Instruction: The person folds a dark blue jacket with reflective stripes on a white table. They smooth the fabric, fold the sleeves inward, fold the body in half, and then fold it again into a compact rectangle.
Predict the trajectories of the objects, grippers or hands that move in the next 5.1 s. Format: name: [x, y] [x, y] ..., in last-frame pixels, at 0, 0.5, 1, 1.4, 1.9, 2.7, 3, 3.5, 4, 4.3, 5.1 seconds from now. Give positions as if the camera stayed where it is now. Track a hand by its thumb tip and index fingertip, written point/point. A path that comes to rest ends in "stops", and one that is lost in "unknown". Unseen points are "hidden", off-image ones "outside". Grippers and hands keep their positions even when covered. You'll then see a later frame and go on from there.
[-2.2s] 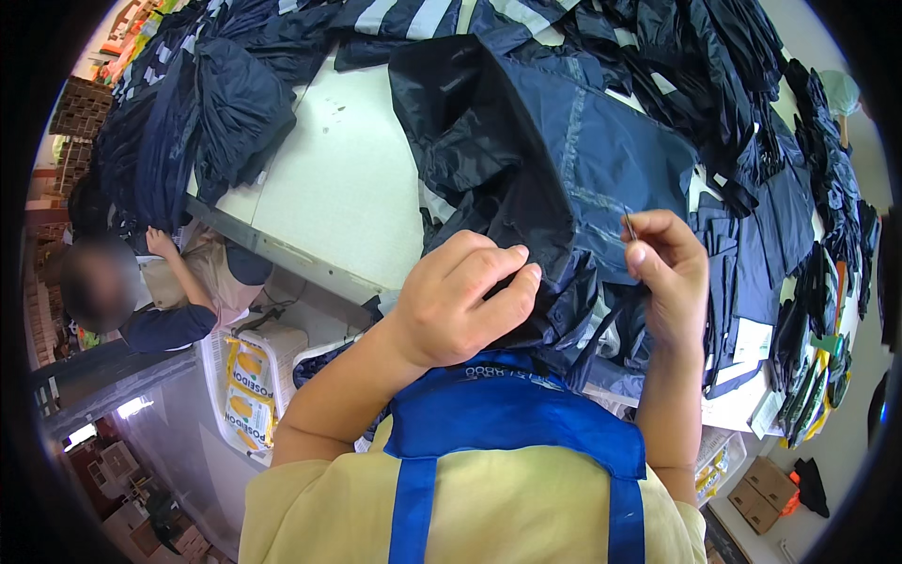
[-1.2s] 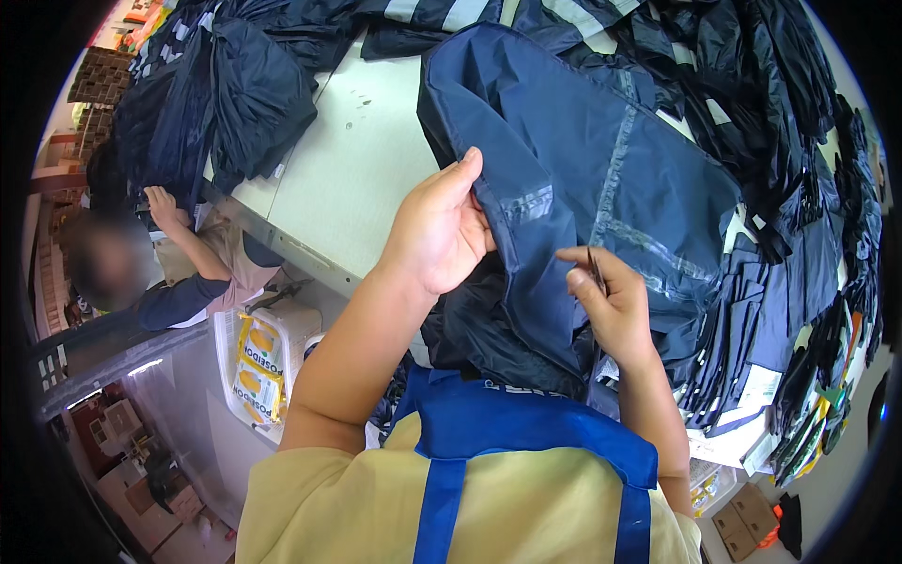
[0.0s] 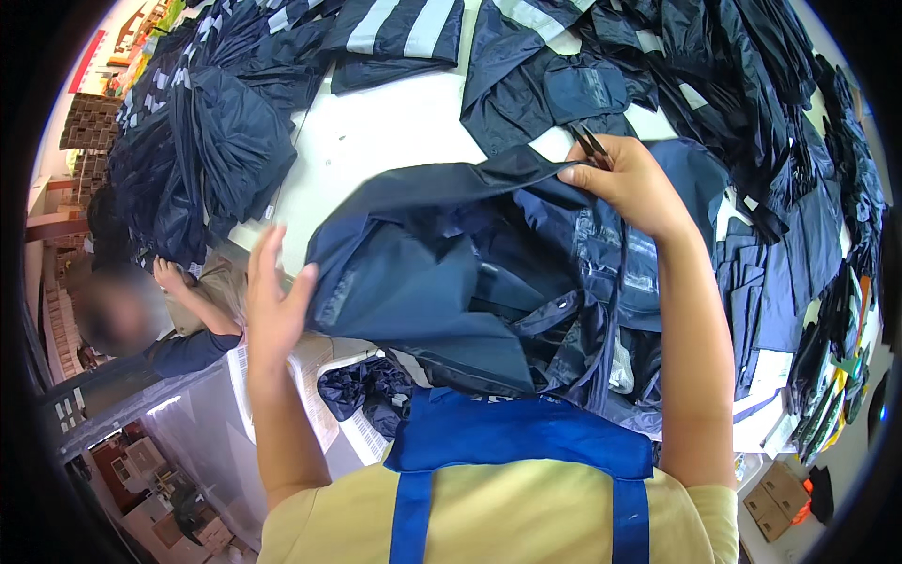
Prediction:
dark blue jacket with reflective stripes: [507, 268] [552, 286] [562, 264] [559, 244] [559, 255] [512, 328] [472, 379] [464, 348] [508, 282] [506, 292] [515, 251]
small black thread snips with strap: [591, 147] [653, 180] [708, 211] [723, 230] [630, 384] [579, 441] [602, 405] [491, 428] [686, 281] [628, 307] [643, 209]
left hand: [313, 274]/[292, 239] [519, 233]/[536, 238] [303, 211]/[319, 200] [428, 167]/[419, 115] [617, 288]/[634, 224] [418, 280]/[423, 234] [482, 386]/[508, 329] [502, 397]/[532, 361] [279, 251]/[319, 229] [452, 333]/[470, 316] [518, 295]/[499, 236]
right hand: [563, 170]/[571, 175] [634, 195]/[620, 186] [690, 214]/[692, 216] [693, 238]/[699, 222] [616, 373]/[627, 342] [569, 445]/[575, 426] [579, 417]/[605, 387] [525, 430]/[517, 436] [661, 277]/[675, 264] [612, 308]/[624, 292] [622, 218]/[651, 212]

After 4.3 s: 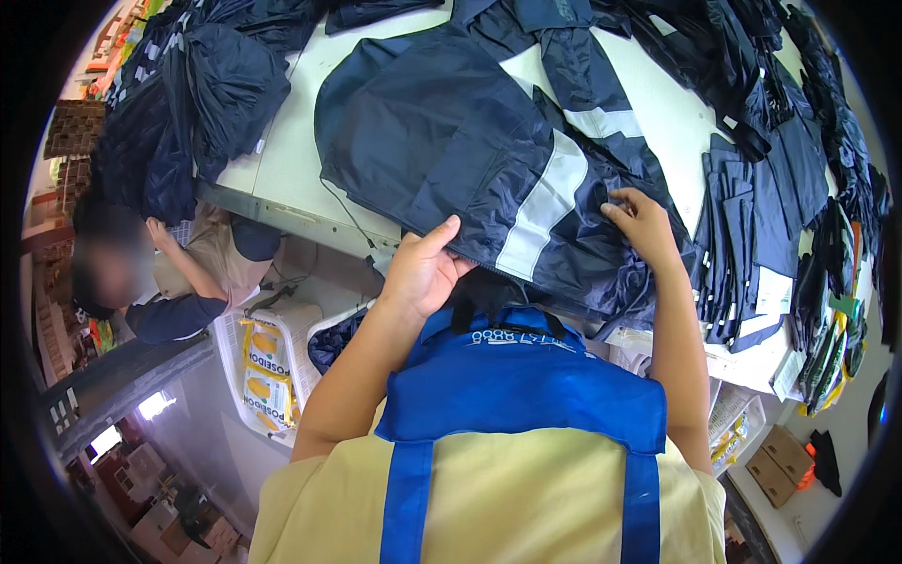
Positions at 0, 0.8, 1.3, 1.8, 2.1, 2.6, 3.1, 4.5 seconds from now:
dark blue jacket with reflective stripes: [500, 183] [506, 170] [525, 179] [557, 179] [561, 170] [570, 192] [576, 200] [568, 185]
small black thread snips with strap: [624, 206] [627, 125] [651, 173] [686, 278] [671, 289] [717, 261] [682, 268] [710, 284]
left hand: [449, 215]/[465, 203] [514, 157]/[491, 111] [588, 157]/[599, 92] [564, 171]/[569, 111] [619, 214]/[625, 210] [639, 236]/[643, 231] [639, 242]/[648, 230] [629, 245]/[642, 234]
right hand: [609, 204]/[618, 194] [608, 133]/[635, 129] [617, 274]/[609, 265] [723, 213]/[711, 217] [717, 221]/[709, 213] [692, 254]/[697, 250] [680, 299]/[707, 280] [713, 284]/[720, 269]

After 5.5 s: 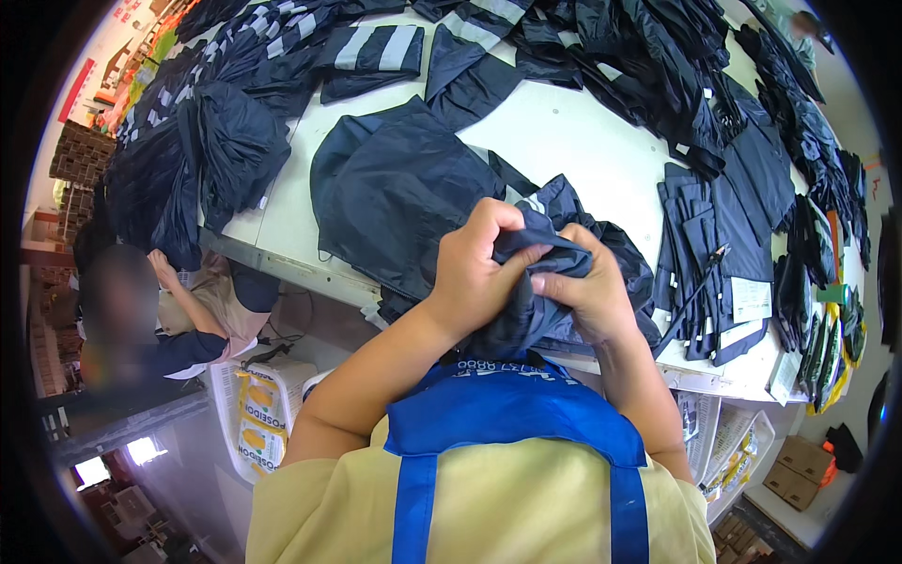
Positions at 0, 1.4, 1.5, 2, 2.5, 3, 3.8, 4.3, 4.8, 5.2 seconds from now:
dark blue jacket with reflective stripes: [472, 219] [446, 234] [425, 233] [426, 217] [447, 217] [379, 246] [362, 244] [370, 256] [389, 246] [389, 245]
left hand: [543, 247]/[517, 231] [390, 253]/[393, 245] [403, 252]/[402, 236] [365, 249]/[353, 248] [252, 216]/[282, 208] [325, 295]/[329, 289] [341, 273]/[327, 259] [318, 272]/[310, 274] [376, 272]/[369, 278] [387, 269]/[379, 269]
right hand: [539, 276]/[554, 251] [570, 300]/[564, 266] [457, 263]/[422, 153] [525, 111]/[513, 111] [684, 48]/[671, 42] [451, 172]/[439, 161] [365, 279]/[369, 261] [380, 287]/[383, 269] [431, 252]/[416, 249] [428, 262]/[425, 221]

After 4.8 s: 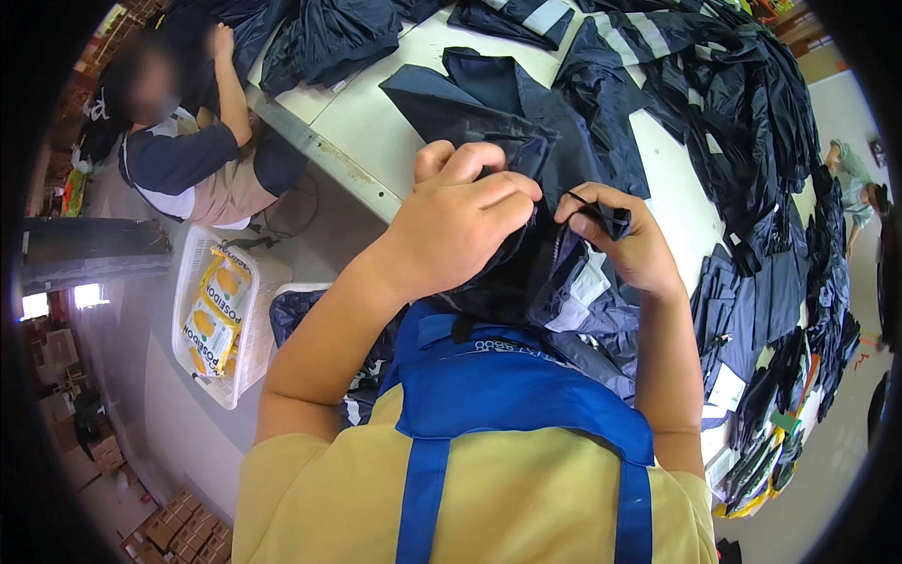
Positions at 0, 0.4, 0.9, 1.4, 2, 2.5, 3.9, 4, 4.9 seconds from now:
dark blue jacket with reflective stripes: [536, 197] [541, 197] [548, 194] [563, 206] [572, 211] [599, 246] [569, 217] [564, 215] [587, 223]
left hand: [512, 216]/[506, 218] [528, 219]/[529, 216] [535, 221]/[539, 216] [545, 212]/[553, 205] [556, 236]/[565, 232] [563, 212]/[562, 174] [552, 103]/[573, 51] [555, 108]/[579, 53] [555, 61]/outside
right hand: [566, 224]/[556, 214] [568, 232]/[582, 194] [561, 233]/[578, 205] [586, 233]/[598, 214] [588, 236]/[602, 224] [596, 270]/[641, 201] [593, 216]/[579, 220] [576, 176]/[558, 192] [597, 197]/[593, 204]

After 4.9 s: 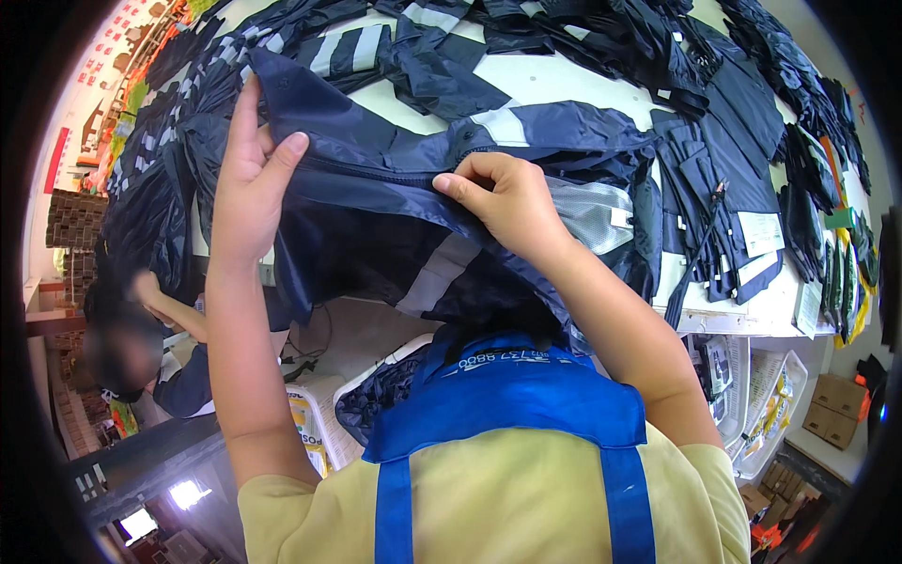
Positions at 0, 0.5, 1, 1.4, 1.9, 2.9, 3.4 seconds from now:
dark blue jacket with reflective stripes: [444, 211] [450, 229] [489, 244] [497, 241] [495, 246] [448, 243] [444, 234]
left hand: [304, 133]/[265, 77] [222, 163]/[188, 142] [364, 203]/[352, 204] [544, 254]/[540, 250] [542, 256]/[532, 248] [329, 261]/[326, 257] [340, 258]/[339, 253]
right hand: [442, 183]/[456, 186] [663, 248]/[672, 256] [632, 254]/[636, 239] [632, 263]/[635, 257] [632, 260]/[639, 253] [438, 274]/[447, 268] [445, 267]/[456, 260]

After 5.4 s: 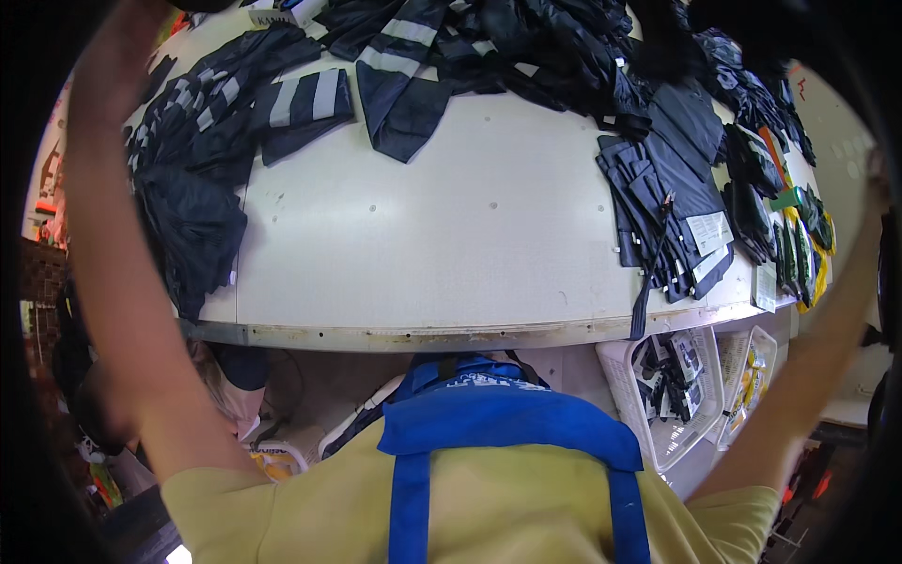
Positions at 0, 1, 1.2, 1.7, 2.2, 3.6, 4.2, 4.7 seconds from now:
dark blue jacket with reflective stripes: [662, 35] [459, 210] [459, 227] [457, 238] [466, 253] [467, 241] [476, 229] [456, 237]
left hand: [168, 8]/outside [506, 325]/[520, 281] [510, 326]/[530, 294] [512, 322]/[529, 295] [540, 333]/[533, 323] [527, 333]/[523, 342] [504, 349]/[521, 325] [523, 347]/[540, 318]
right hand: [811, 136]/[796, 118] [618, 398]/[605, 392] [608, 413]/[597, 410] [566, 342]/[576, 336] [570, 311]/[562, 318] [573, 367]/[579, 349] [606, 269]/[604, 268] [572, 362]/[548, 364]

